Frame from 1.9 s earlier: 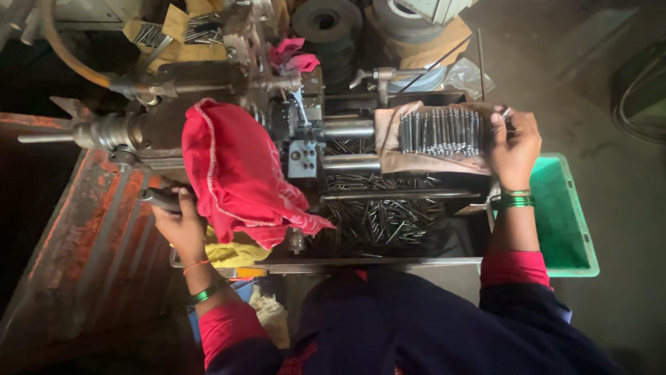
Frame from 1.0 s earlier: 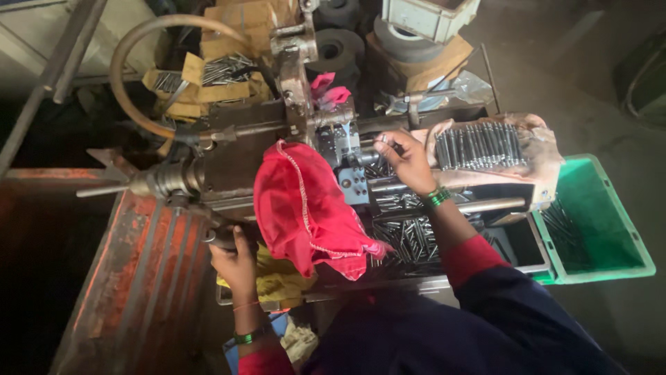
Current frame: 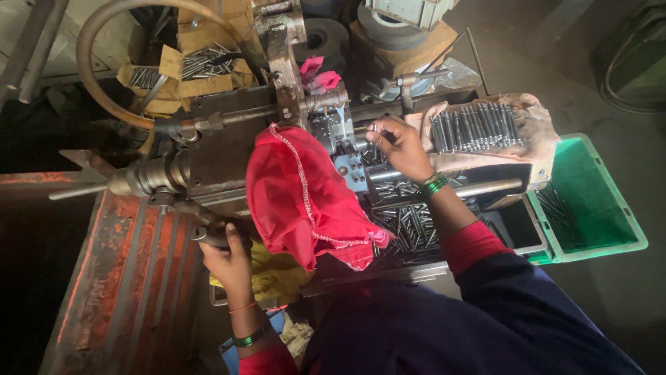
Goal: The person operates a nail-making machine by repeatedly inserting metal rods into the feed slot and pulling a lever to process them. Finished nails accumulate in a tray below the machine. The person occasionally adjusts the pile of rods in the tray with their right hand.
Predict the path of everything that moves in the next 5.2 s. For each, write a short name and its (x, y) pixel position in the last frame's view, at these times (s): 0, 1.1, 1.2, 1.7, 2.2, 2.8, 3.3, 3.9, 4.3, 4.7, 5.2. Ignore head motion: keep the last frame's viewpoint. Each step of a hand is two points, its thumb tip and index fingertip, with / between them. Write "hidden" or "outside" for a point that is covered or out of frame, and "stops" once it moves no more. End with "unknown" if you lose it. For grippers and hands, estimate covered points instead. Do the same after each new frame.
thin steel rod: (374, 139) (369, 143) (370, 143) (371, 143) (371, 142) (371, 143) (362, 149) (351, 144) (351, 145) (362, 142) (351, 142)
right hand: (368, 136)/(370, 132) (364, 141)/(366, 136) (365, 141)/(367, 135) (365, 141)/(367, 136) (365, 141)/(367, 137) (367, 136)/(368, 138) (349, 136)/(349, 143) (343, 145)/(344, 142) (343, 146)/(342, 143) (367, 138)/(366, 139) (352, 140)/(355, 141)

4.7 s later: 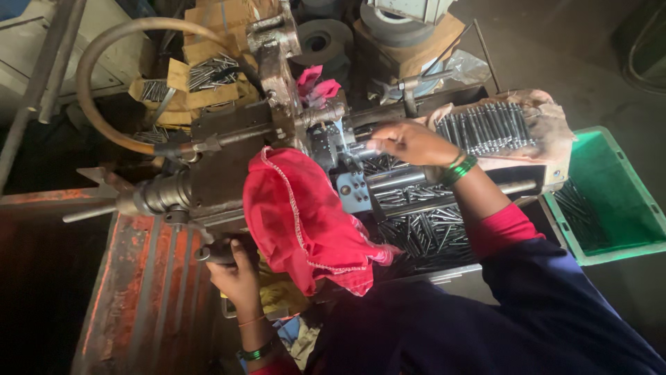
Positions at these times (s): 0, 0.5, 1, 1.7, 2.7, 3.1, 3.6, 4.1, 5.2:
thin steel rod: (366, 149) (355, 150) (379, 144) (351, 148) hidden hidden hidden hidden hidden
right hand: (371, 145)/(370, 146) (356, 148)/(360, 148) (387, 134)/(383, 135) (367, 146)/(361, 153) (378, 167)/(355, 147) (381, 165)/(358, 148) (379, 163)/(358, 142) (377, 165)/(356, 142) (382, 170)/(363, 161)

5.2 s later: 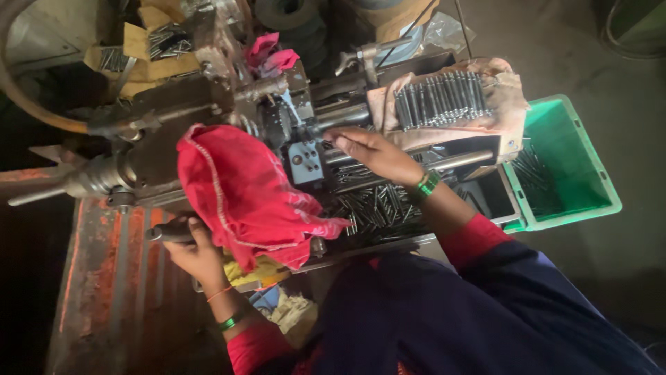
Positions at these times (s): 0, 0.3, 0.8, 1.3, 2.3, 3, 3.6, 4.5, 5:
dark metal lever handle: (170, 232) (164, 235) (158, 236) (156, 235) (155, 237) (173, 231) (185, 229) stops
thin steel rod: hidden hidden hidden (476, 96) (491, 99) (344, 91) (337, 106) (337, 113) (338, 114)
left hand: (193, 220)/(181, 219) (189, 220)/(174, 219) (186, 215)/(164, 214) (188, 214)/(166, 213) (176, 215)/(160, 212) (190, 213)/(177, 214) (199, 216)/(184, 216) stops
right hand: (343, 144)/(327, 135) (377, 202)/(365, 195) (404, 196)/(401, 191) (477, 102)/(479, 77) (483, 102)/(495, 77) (340, 88)/(337, 77) (331, 103)/(330, 95) (330, 108)/(330, 106) (331, 104)/(330, 104)

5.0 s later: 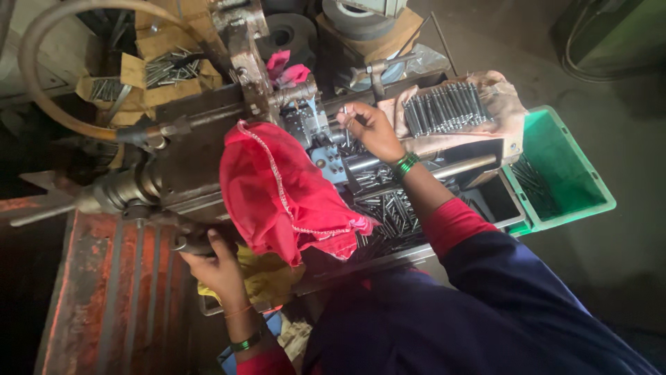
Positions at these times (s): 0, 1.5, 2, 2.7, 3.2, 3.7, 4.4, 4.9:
thin steel rod: (347, 127) (347, 132) (347, 136) (344, 144) (344, 145) (334, 143) (334, 146) (338, 142)
left hand: (212, 232)/(194, 231) (213, 236)/(192, 235) (215, 237)/(195, 237) (214, 242)/(200, 247) (213, 242)/(200, 245) (216, 241)/(205, 246) (217, 242)/(205, 246) (214, 239)/(201, 242)
right hand: (340, 118)/(338, 119) (342, 124)/(340, 126) (344, 125)/(341, 128) (339, 135)/(336, 137) (338, 138)/(338, 137) (325, 137)/(329, 138) (326, 144)/(321, 140) (331, 137)/(339, 139)

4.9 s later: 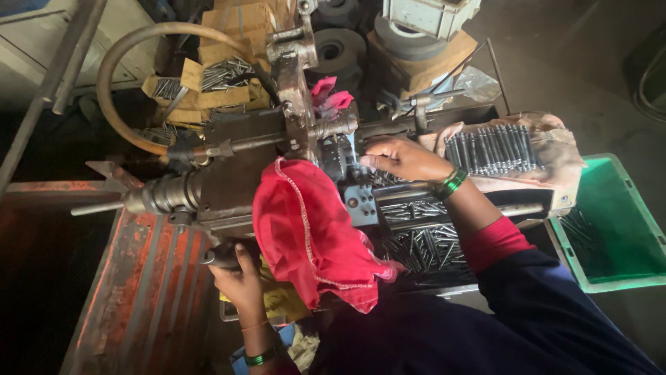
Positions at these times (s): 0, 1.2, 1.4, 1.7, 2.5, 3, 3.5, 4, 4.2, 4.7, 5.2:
dark metal lever handle: (222, 257) (217, 259) (217, 259) (219, 260) (222, 260) (224, 257) (222, 254) (212, 254) (211, 253) (206, 254) (202, 253)
left hand: (240, 247)/(227, 247) (237, 247)/(223, 248) (237, 248)/(224, 250) (239, 249)/(225, 251) (241, 248)/(229, 251) (242, 247)/(225, 245) (240, 244)/(218, 241) (234, 243)/(216, 241) (233, 244)/(212, 239) (228, 242)/(211, 238) (224, 238)/(203, 236)
right hand: (364, 163)/(372, 165) (387, 153)/(378, 151) (382, 157)/(371, 155) (383, 165)/(363, 160) (387, 182)/(363, 164) (388, 180)/(364, 162) (387, 181)/(365, 162) (380, 181)/(359, 160) (380, 178)/(358, 158) (401, 189)/(392, 167) (514, 120)/(522, 117)

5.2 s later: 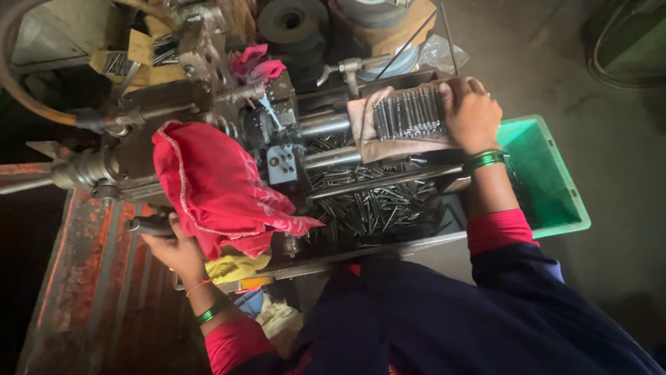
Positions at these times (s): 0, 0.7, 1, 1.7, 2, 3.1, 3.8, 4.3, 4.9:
dark metal lever handle: (150, 226) (142, 228) (139, 229) (138, 229) (146, 230) (172, 223) stops
thin steel rod: hidden (445, 109) (453, 106) (459, 102) (461, 102) (323, 135) stops
left hand: (171, 210)/(150, 210) (174, 209)/(144, 207) (170, 205)/(139, 203) (143, 216)/(138, 198) (172, 213)/(149, 213) (189, 212)/(166, 211) stops
right hand: (443, 85)/(451, 82) (446, 88)/(457, 86) (458, 83)/(464, 82) (462, 86)/(462, 79) (468, 84)/(469, 86) (319, 120)/(317, 124) (321, 117)/(318, 123) (319, 117)/(316, 121) (317, 118)/(313, 120)

